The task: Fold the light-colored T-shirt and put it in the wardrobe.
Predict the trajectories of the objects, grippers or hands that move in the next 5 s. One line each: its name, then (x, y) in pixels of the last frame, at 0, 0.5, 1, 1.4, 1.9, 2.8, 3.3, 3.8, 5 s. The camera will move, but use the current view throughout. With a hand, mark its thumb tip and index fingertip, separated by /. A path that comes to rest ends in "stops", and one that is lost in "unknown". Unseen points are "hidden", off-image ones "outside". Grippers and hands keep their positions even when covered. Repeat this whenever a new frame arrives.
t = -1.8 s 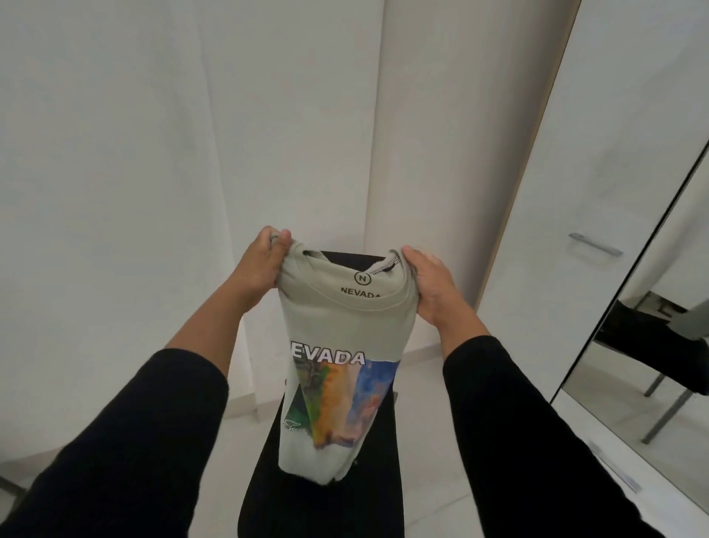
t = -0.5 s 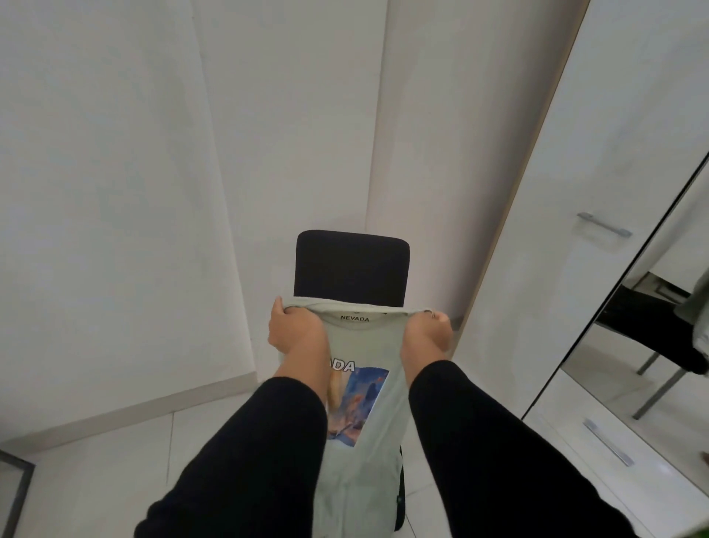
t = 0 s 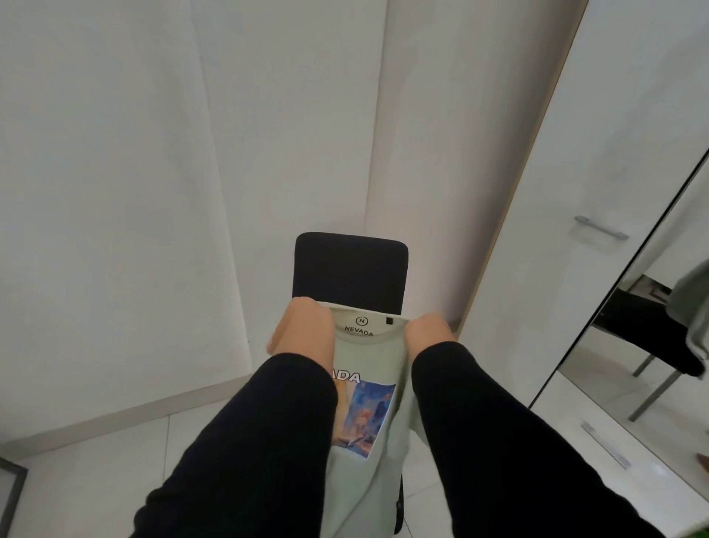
light green Nevada T-shirt: (353, 406) (346, 403) (328, 368) (332, 364) (340, 358) (346, 329) (331, 325) (320, 348) (335, 270)

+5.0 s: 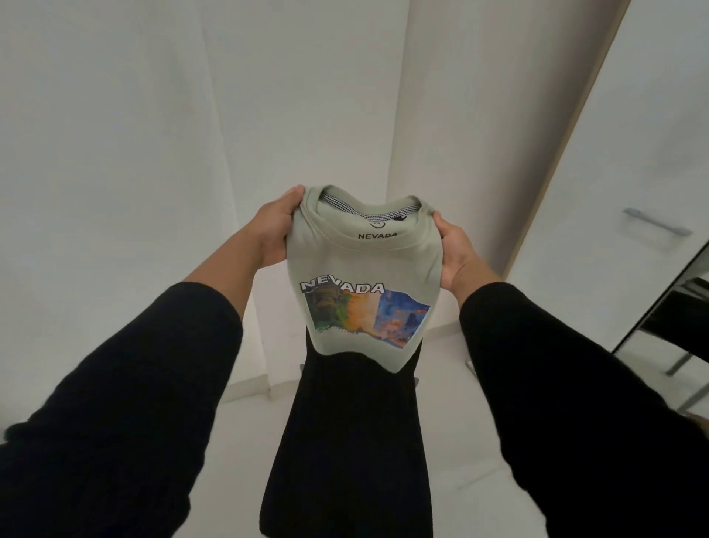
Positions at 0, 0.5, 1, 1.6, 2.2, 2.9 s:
light green Nevada T-shirt: (363, 283) outside (336, 535) (348, 492) (349, 494) (344, 498)
left hand: (305, 189)/(326, 199) (277, 508)/(297, 533) (291, 455)/(307, 465) (318, 441)/(305, 427) (302, 522)/(291, 529) outside
right hand: (435, 214)/(403, 222) (387, 511)/(360, 528) (399, 481)/(379, 488) (384, 447)/(396, 442) (379, 519)/(387, 521) (376, 466)/(405, 461)

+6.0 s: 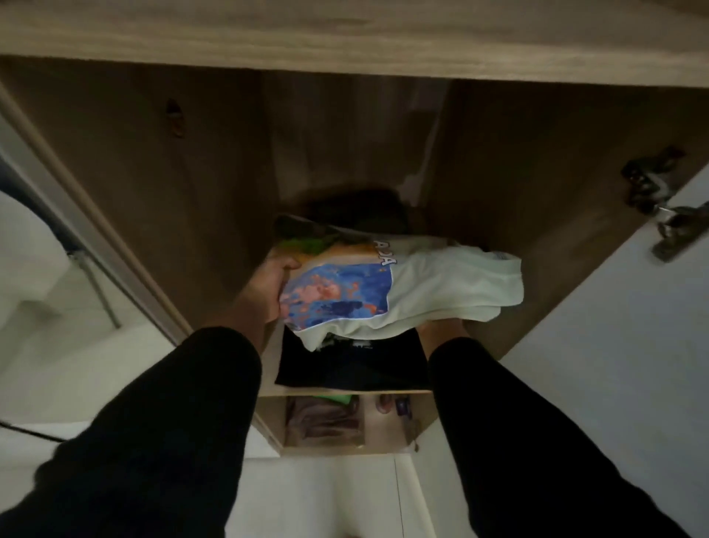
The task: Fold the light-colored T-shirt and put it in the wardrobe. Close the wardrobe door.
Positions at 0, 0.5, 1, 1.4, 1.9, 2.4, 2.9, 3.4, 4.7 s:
light green Nevada T-shirt: (390, 286) (373, 313) (372, 322) (367, 324) (346, 362) stops
white wardrobe door: (620, 366) (620, 366) (620, 366) (620, 366) (620, 366) (620, 366) (620, 366) outside (536, 139)
left hand: (300, 270)/(307, 269) (311, 329)/(309, 331) (313, 340)/(297, 318) (308, 336)/(294, 311) (295, 441)/(243, 340) unknown

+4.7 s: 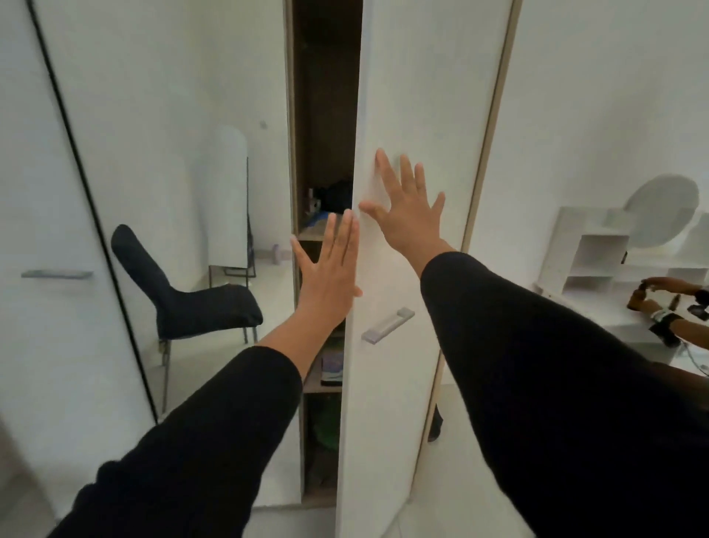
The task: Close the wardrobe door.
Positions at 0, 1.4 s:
white wardrobe door: (412, 255) (406, 216)
left hand: (366, 287)/(347, 217) (298, 234)/(284, 189)
right hand: (362, 198)/(383, 151) (316, 180)/(319, 142)

